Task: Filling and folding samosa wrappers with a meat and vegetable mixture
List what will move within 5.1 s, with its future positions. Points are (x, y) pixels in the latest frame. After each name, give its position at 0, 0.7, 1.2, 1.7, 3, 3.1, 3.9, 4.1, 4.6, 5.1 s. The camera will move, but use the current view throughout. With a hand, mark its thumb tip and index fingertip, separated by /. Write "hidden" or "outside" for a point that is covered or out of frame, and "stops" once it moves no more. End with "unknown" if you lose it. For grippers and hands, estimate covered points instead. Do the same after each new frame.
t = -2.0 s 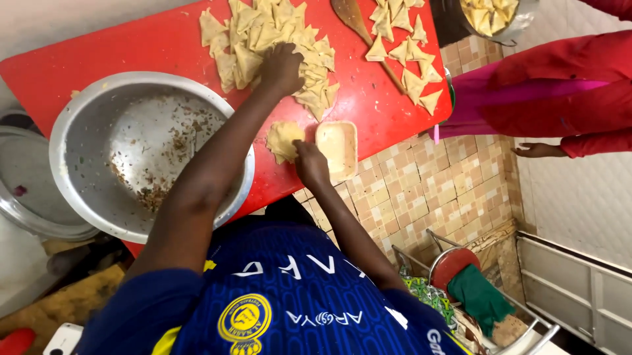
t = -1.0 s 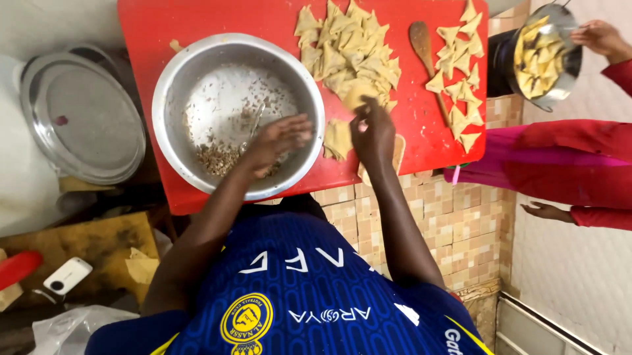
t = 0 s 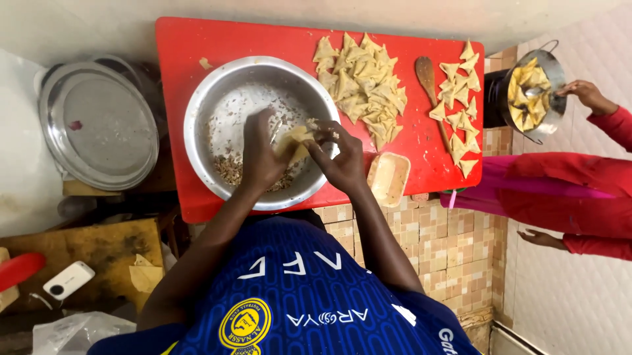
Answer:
large round metal bowl: (261, 132) (261, 132) (261, 132) (294, 138) stops
small metal spoon: hidden hidden (271, 159) hidden (322, 129) (318, 128) (287, 163) stops
pale samosa dough wrapper: (294, 142) (224, 148) (170, 125) (215, 94) (294, 122) (293, 125) (279, 123) (287, 129) (303, 151) (341, 149)
left hand: (299, 138)/(274, 112) (230, 184)/(214, 136) (204, 130)/(166, 116) (222, 97)/(194, 76) (293, 148)/(293, 106) (294, 150)/(293, 107) (296, 154)/(291, 126) (302, 159)/(303, 138) (315, 169)/(319, 151) (346, 145)/(348, 140)
right hand: (306, 143)/(314, 130) (271, 139)/(264, 133) (281, 157)/(279, 149) (284, 155)/(280, 140) (337, 146)/(334, 133) (332, 145)/(329, 131) (307, 153)/(301, 125) (309, 155)/(300, 119) (307, 163)/(315, 149) (345, 162)/(359, 143)

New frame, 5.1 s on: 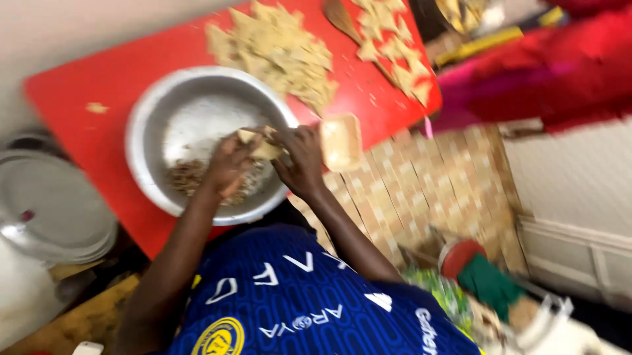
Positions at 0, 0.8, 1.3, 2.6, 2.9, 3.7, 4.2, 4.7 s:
pale samosa dough wrapper: (261, 144) (246, 137) (272, 166) (313, 88) (311, 90) (311, 90) (311, 90) hidden
pale samosa dough wrapper: hidden hidden hidden hidden (295, 130) (295, 136) (298, 135) (291, 87)
left hand: (263, 138)/(265, 130) (253, 141)/(247, 128) (275, 176)/(272, 146) (323, 104)/(318, 91) (242, 92)/(240, 62) (129, 145)/(98, 121) (188, 165)/(180, 154) (274, 155)/(268, 127)
right hand: (269, 155)/(273, 131) (321, 166)/(327, 156) (313, 159)/(326, 144) (318, 153)/(312, 164) (298, 144)/(295, 138) (303, 150)/(301, 135) (307, 142)/(306, 136) (295, 106)/(291, 102)

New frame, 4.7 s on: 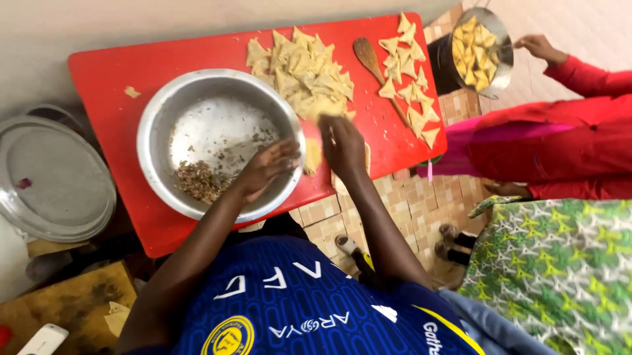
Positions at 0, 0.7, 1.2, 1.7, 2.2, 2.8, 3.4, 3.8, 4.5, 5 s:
small metal spoon: hidden hidden hidden (239, 174) (232, 172) (234, 143) hidden hidden hidden hidden
pale samosa dough wrapper: (322, 108) (263, 152) (228, 170) (160, 163) (147, 150) (197, 152) (205, 167) (200, 158) (221, 158) (282, 160)
left hand: (294, 166)/(292, 140) (255, 159)/(247, 137) (250, 210)/(233, 143) (186, 185)/(149, 136) (169, 172)/(127, 128) (208, 173)/(189, 136) (220, 187)/(194, 133) (232, 176)/(221, 157) (243, 170)/(244, 159) (286, 166)/(289, 153)
right hand: (322, 126)/(319, 122) (270, 151)/(277, 139) (226, 140)/(222, 123) (248, 170)/(244, 161) (231, 163)/(235, 165) (238, 154)/(238, 152) (215, 146)/(214, 129) (228, 174)/(214, 171) (232, 168)/(232, 150) (288, 167)/(295, 151)

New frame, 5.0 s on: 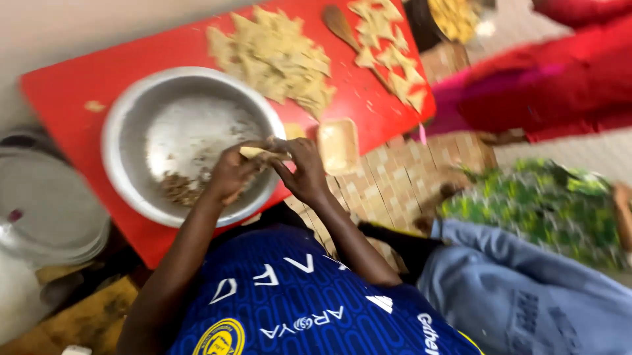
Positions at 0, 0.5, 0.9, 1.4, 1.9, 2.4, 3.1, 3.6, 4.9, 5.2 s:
pale samosa dough wrapper: (261, 154) (269, 137) (252, 153) (257, 152) (296, 145) (317, 95) hidden hidden hidden hidden
pale samosa dough wrapper: hidden hidden hidden hidden hidden (297, 142) (309, 92) (258, 148) (167, 189) (109, 201)
left hand: (267, 159)/(268, 145) (272, 146)/(268, 132) (257, 159)/(251, 144) (271, 154)/(265, 138) (302, 158)/(302, 146) (319, 107)/(319, 100) (281, 139)/(283, 126) (255, 167)/(248, 134) (206, 199)/(172, 149) (165, 229)/(126, 177)
right hand: (268, 161)/(272, 143) (317, 173)/(326, 154) (318, 158)/(335, 148) (244, 186)/(256, 152) (300, 159)/(316, 142) (314, 147)/(313, 142) (309, 106)/(305, 94) (267, 143)/(272, 126) (148, 141)/(146, 137) (230, 178)/(228, 165)

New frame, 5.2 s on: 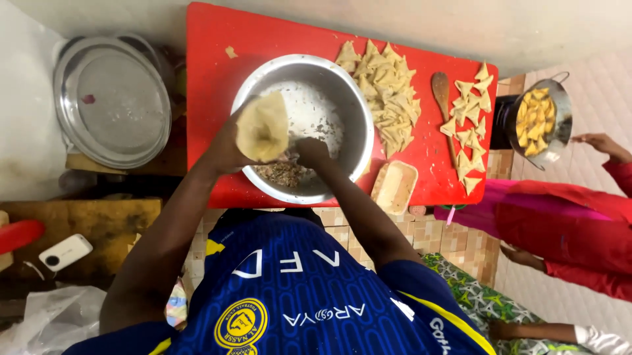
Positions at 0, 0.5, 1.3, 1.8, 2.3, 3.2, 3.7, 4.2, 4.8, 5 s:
small metal spoon: hidden (277, 152) (328, 122) hidden hidden hidden hidden hidden hidden hidden
pale samosa dough wrapper: (263, 128) (238, 123) (294, 133) (303, 149) (309, 133) (350, 154) (357, 147) (357, 151) (364, 158) (349, 146)
left hand: (283, 174)/(277, 117) (253, 153)/(242, 95) (298, 157)/(297, 118) (308, 181)/(311, 142) (320, 160)/(317, 144) (350, 130)/(367, 122) (358, 144)/(354, 142) (356, 155)/(359, 144) (357, 167)/(358, 152) (343, 133)/(341, 125)
right hand: (294, 163)/(297, 152) (277, 145)/(274, 145) (335, 141)/(332, 136) (310, 125)/(322, 113) (324, 162)/(325, 128) (350, 159)/(364, 146) (374, 207)/(385, 195) (370, 193)/(385, 194) (348, 182)/(375, 158) (348, 165)/(356, 170)

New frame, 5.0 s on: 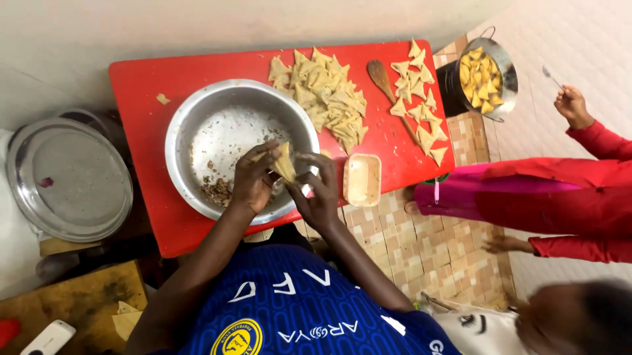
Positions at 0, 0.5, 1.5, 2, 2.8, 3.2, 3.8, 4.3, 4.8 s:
small metal spoon: hidden (266, 162) hidden hidden hidden hidden hidden (245, 183) (266, 146)
pale samosa dough wrapper: (282, 162) (345, 159) hidden hidden hidden hidden hidden hidden hidden
pale samosa dough wrapper: hidden (330, 172) (316, 165) (321, 164) (294, 160) (265, 163) (212, 176) (190, 165) (231, 159)
left hand: (277, 150)/(276, 143) (349, 169)/(344, 163) (294, 152)/(291, 144) (291, 178)/(294, 166) (277, 152)/(277, 154) (269, 165)/(243, 143) (211, 207)/(200, 163) (197, 194)/(174, 149) (236, 187)/(221, 142)
right hand: (285, 181)/(295, 183) (350, 188)/(362, 173) (317, 174)/(318, 161) (333, 160)/(333, 154) (302, 158)/(304, 144) (272, 160)/(275, 155) (256, 174)/(249, 163) (249, 184)/(250, 182) (274, 156)/(273, 143)

